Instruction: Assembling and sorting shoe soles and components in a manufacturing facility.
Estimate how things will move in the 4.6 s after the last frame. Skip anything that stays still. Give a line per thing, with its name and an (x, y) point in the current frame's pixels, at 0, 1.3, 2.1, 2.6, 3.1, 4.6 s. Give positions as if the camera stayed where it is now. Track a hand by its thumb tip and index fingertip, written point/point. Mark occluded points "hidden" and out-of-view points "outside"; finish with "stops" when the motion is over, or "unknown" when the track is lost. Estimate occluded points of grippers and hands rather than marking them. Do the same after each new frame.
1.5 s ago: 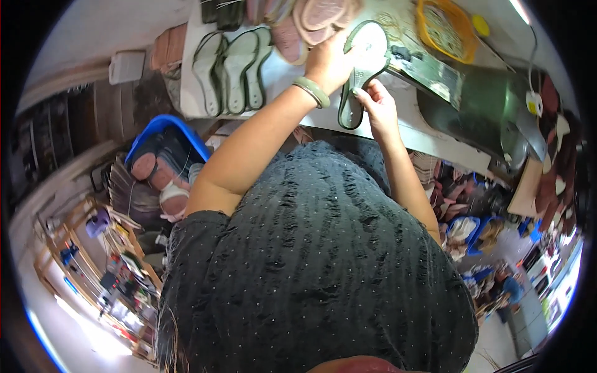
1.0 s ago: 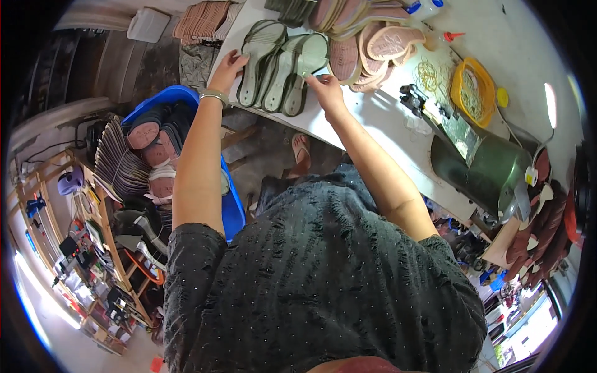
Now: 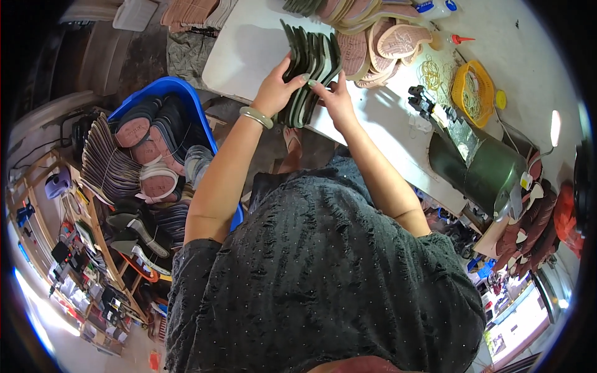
stack of olive green soles: (310, 73) (300, 81) (309, 55) (312, 53) (316, 123) (263, 102)
pale rubber band: hidden hidden hidden hidden (344, 109) (266, 87)
left hand: (304, 76)/(290, 53) (313, 98)/(307, 70) (321, 83)/(282, 56) (315, 77)/(279, 56) (270, 105)/(323, 89) (245, 74)/(275, 65)
right hand: (313, 87)/(332, 69) (318, 98)/(351, 65) (302, 94)/(333, 67) (399, 122)/(403, 120) (349, 110)/(343, 107) (307, 122)/(308, 84)

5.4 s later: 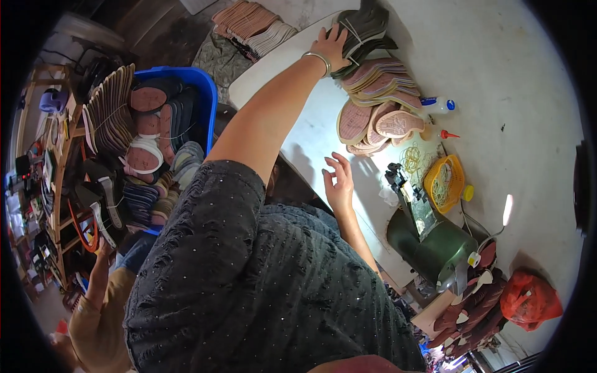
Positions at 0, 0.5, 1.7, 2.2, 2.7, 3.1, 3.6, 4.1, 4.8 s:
stack of olive green soles: (366, 26) (345, 36) stops
bundle of green soles with bluish edging: (108, 196) (108, 196) (108, 196) (108, 196) (107, 189) (111, 206) (201, 165) (313, 177) (369, 191)
pale rubber band: (334, 59) (356, 32) stops
left hand: (350, 65)/(343, 30) (273, 151)/(263, 132) (127, 197)/(108, 199) (132, 193)/(114, 196) (137, 187)/(113, 197) (132, 195)/(147, 184) (228, 166)/(219, 141) (298, 147)/(311, 158) (326, 151)/(326, 141)
right hand: (326, 172)/(326, 160) (296, 155)/(292, 143) (228, 171)/(223, 160) (226, 173)/(221, 167) (227, 173)/(222, 168) (219, 174)/(215, 169) (245, 161)/(254, 126) (298, 187)/(306, 182) (358, 213)/(363, 205)

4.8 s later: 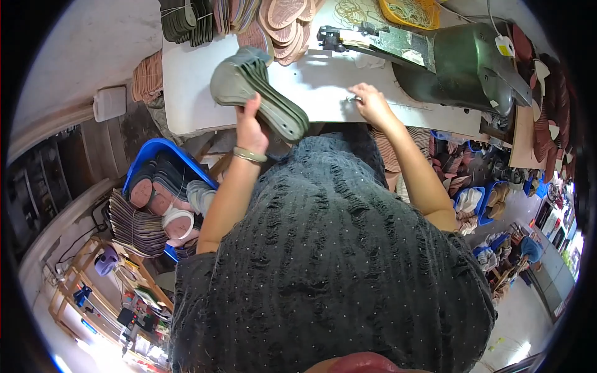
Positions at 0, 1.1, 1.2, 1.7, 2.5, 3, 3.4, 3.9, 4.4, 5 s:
bundle of green soles with bluish edging: (257, 93) (298, 81) stops
green sole with bluish edging: hidden (328, 48) (335, 42) (339, 49) (314, 39) (309, 24) (332, 41) (328, 65) (337, 45) (309, 36)
left hand: (251, 92)/(250, 84) (275, 107)/(281, 108) (268, 101)/(276, 106) (293, 30)/(340, 33) (306, 31)/(318, 24) (309, 22)/(317, 14) (316, 18)/(336, 24) (328, 59)/(322, 44) (341, 41)/(342, 23) (328, 28)/(325, 21)
right hand: (353, 101)/(350, 91) (328, 85)/(326, 66) (340, 77)/(332, 59) (354, 70)/(328, 66) (370, 52)/(359, 28) (339, 50)/(342, 29) (366, 44)/(356, 32) (343, 84)/(335, 89) (339, 62)/(326, 68) (345, 40)/(336, 50)

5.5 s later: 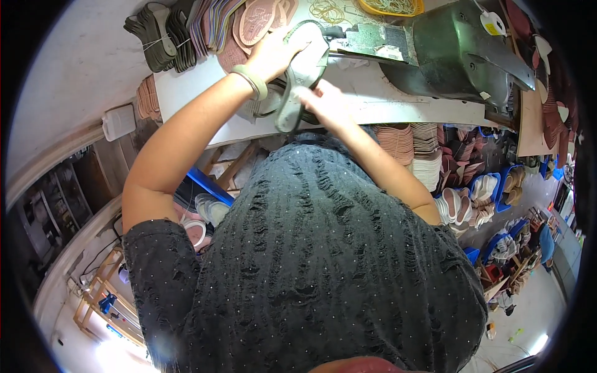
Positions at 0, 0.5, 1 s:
green sole with bluish edging: (303, 73) (296, 66) (194, 108)
left hand: (307, 43)/(301, 36) (290, 37)/(269, 31) (202, 98)/(172, 104)
right hand: (302, 88)/(306, 90) (302, 83)/(305, 89) (297, 113)/(291, 83)

